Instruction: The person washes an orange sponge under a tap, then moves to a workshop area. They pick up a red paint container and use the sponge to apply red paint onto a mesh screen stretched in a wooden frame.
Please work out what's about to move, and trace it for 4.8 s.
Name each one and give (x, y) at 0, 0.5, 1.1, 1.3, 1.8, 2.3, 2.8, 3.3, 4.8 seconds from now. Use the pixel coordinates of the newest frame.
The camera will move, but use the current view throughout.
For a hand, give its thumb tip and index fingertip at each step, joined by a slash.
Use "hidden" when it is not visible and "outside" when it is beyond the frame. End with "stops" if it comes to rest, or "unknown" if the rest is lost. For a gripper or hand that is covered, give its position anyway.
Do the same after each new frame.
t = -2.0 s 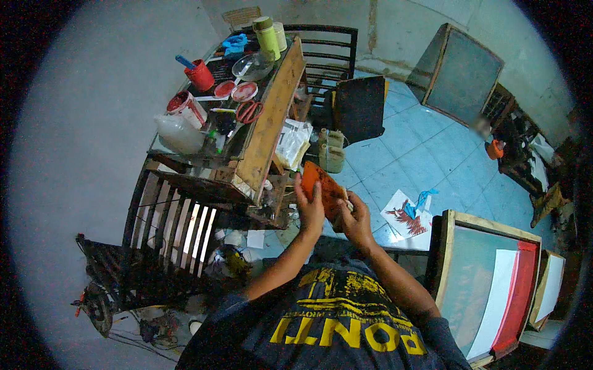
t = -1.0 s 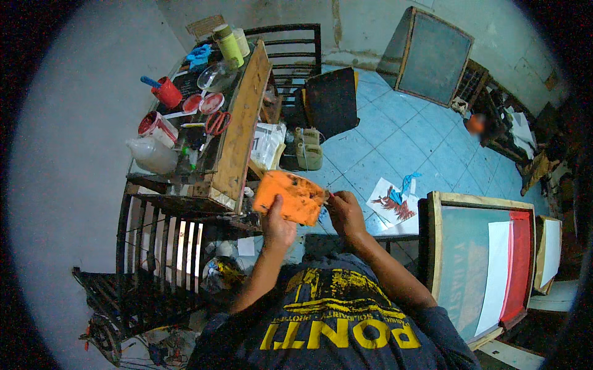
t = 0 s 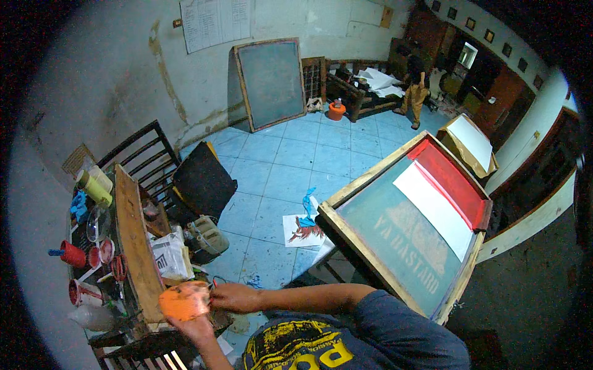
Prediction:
orange plastic scraper: (185, 300) (215, 299) (231, 365) (230, 369) (193, 338) (217, 251) (259, 166) (259, 160) (313, 116)
stained crumpled rag: hidden hidden (118, 302) (127, 310) (132, 303) (132, 303) (132, 303) hidden hidden
red paint jar with blue spatula: (73, 255) (73, 255) (73, 255) (73, 255) (73, 255) (73, 255) (70, 257) (70, 268) (151, 100)
left hand: (165, 312)/(170, 295) (193, 306)/(198, 293) outside/(220, 364) outside (181, 351)/(182, 338) (201, 257)/(207, 252) (82, 253)/(80, 261) (93, 246)/(87, 258) (179, 106)/(168, 107)
right hand: (218, 305)/(212, 300) (219, 287)/(210, 296) (128, 285)/(127, 271) (138, 300)/(133, 278) (148, 294)/(154, 284) (231, 250)/(232, 245) (274, 167)/(270, 169) (273, 161)/(272, 162) (314, 123)/(317, 119)

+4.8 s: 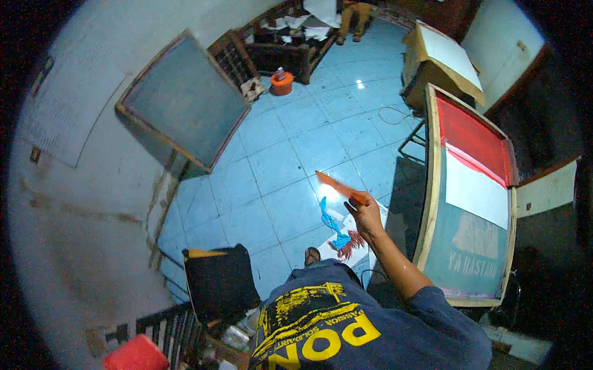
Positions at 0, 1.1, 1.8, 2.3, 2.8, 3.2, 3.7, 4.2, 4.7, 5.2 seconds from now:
orange plastic scraper: (341, 188) (428, 163) (451, 188) (444, 162) (442, 128) (434, 112) (434, 111) (434, 111) (443, 111) (484, 87)
red paint jar with blue spatula: (136, 356) (273, 49) (355, 44) (382, 39) (390, 31) (387, 28) (396, 32) (394, 32) (408, 48) (460, 71)
left hand: (164, 330)/(151, 331) (272, 60)/(263, 50) (351, 49)/(341, 40) (377, 42)/(371, 33) (386, 31)/(380, 28) (384, 30)/(376, 24) (392, 33)/(384, 26) (391, 34)/(382, 26) (403, 54)/(400, 46) (456, 80)/(456, 73)
right hand: (352, 204)/(351, 193) (425, 176)/(431, 176) (453, 193)/(457, 196) (448, 165)/(452, 169) (439, 127)/(444, 130) (436, 115)/(442, 120) (436, 113)/(440, 118) (436, 114)/(440, 119) (445, 114)/(448, 118) (486, 89)/(491, 94)

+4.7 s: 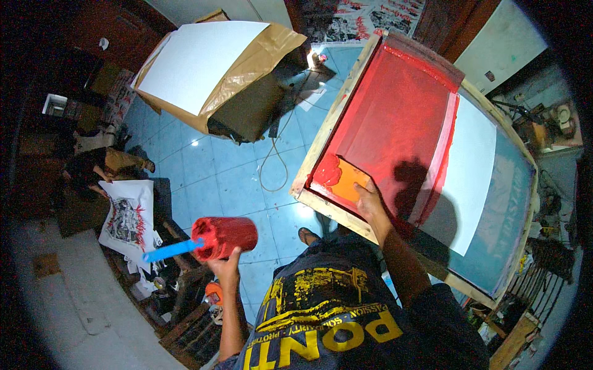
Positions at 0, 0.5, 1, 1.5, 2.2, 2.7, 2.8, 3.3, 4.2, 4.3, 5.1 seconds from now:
orange plastic scraper: (344, 179) (392, 130) (361, 142) (367, 161) (381, 129) (356, 142) (377, 134) (352, 158) (360, 174) (351, 173) (337, 185)
red paint jar with blue spatula: (224, 237) (318, 161) (326, 153) (323, 158) (318, 162) (302, 158) (300, 157) (307, 157) (224, 250) (223, 258) (231, 258)
left hand: (239, 248)/(214, 236) (336, 186)/(302, 156) (348, 179)/(310, 148) (345, 182)/(305, 153) (339, 186)/(301, 159) (329, 180)/(286, 157) (327, 179)/(284, 157) (332, 179)/(290, 154) (238, 253)/(209, 250) (236, 260)/(207, 257) (245, 263)/(218, 261)
right hand: (355, 184)/(357, 171) (413, 149)/(420, 128) (389, 168)/(390, 157) (393, 189)/(385, 179) (397, 162)/(410, 144) (383, 169)/(380, 156) (395, 161)/(398, 143) (386, 182)/(382, 175) (371, 179)/(375, 170) (357, 177)/(362, 170) (345, 188)/(348, 178)

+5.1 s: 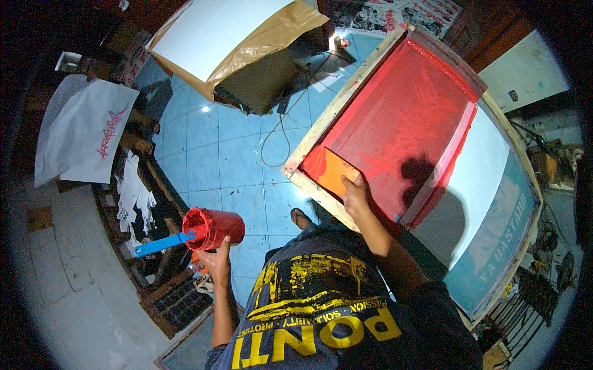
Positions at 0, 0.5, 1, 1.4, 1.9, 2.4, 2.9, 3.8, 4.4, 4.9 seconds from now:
orange plastic scraper: (334, 171) (325, 168) (325, 170) (347, 160) (327, 167) (329, 166) (264, 187) (237, 198) (231, 200) (218, 205)
red paint jar with blue spatula: (213, 229) (213, 233) (215, 230) (217, 232) (219, 231) (235, 213) (240, 173) (209, 192) (198, 184) (194, 184)
left hand: (226, 237)/(200, 231) (226, 239)/(202, 233) (228, 237)/(201, 230) (228, 239)/(200, 232) (230, 238)/(204, 231) (256, 224)/(223, 211) (266, 194)/(229, 174) (225, 214)/(197, 181) (218, 202)/(192, 184) (216, 202)/(189, 185)
right hand: (341, 176)/(346, 166) (332, 171)/(336, 162) (335, 177)/(338, 167) (355, 168)/(360, 157) (335, 172)/(341, 165) (347, 177)/(351, 161) (300, 209)/(285, 202) (261, 217)/(262, 199) (251, 221)/(250, 205) (250, 233)/(227, 222)

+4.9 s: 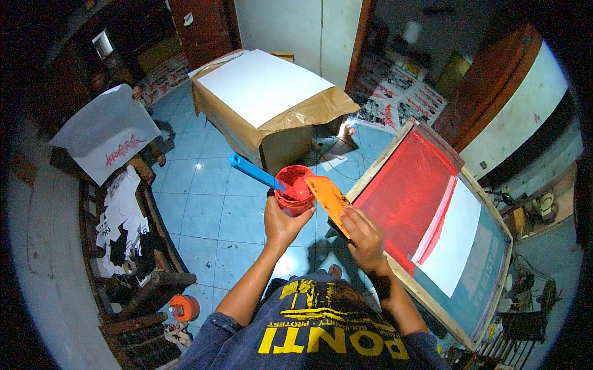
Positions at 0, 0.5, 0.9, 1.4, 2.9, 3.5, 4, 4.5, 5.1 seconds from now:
orange plastic scraper: (332, 203) (357, 174) (333, 181) (336, 197) (363, 172) (419, 235) (434, 285) (407, 269) (364, 220)
red paint jar with blue spatula: (295, 190) (293, 206) (290, 214) (283, 201) (318, 196) (289, 210) (278, 217) (276, 209) (225, 237)
left hand: (313, 208)/(286, 191) (299, 229)/(280, 189) (291, 239)/(280, 196) (295, 219)/(274, 190) (333, 218)/(304, 200) (303, 228)/(277, 202) (286, 227)/(263, 204) (283, 220)/(262, 196) (236, 244)/(207, 228)
right hand: (350, 231)/(342, 214) (378, 184)/(378, 173) (359, 186)/(355, 175) (359, 201)/(357, 193) (376, 200)/(383, 189) (426, 248)/(432, 240) (443, 289)/(445, 284) (413, 273)/(416, 269) (372, 222)/(375, 216)

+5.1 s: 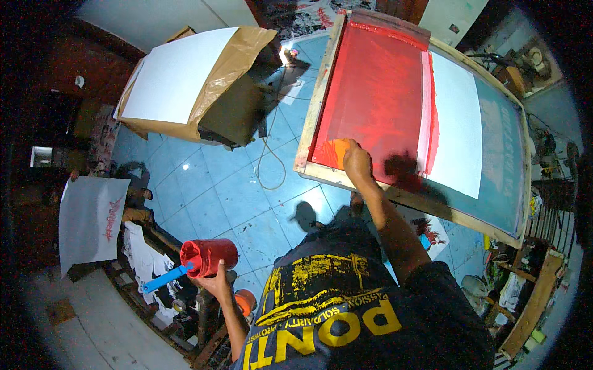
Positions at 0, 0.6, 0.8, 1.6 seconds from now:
orange plastic scraper: (340, 153) (358, 136) (349, 137) (459, 178)
red paint jar with blue spatula: (208, 257) (251, 188) (305, 146) (353, 147)
left hand: (220, 258)/(191, 259) (273, 203)/(240, 188) (324, 167)/(289, 142) (358, 163)/(345, 134)
right hand: (350, 151)/(351, 142) (376, 148)/(378, 140) (376, 160)/(371, 148) (467, 200)/(470, 193)

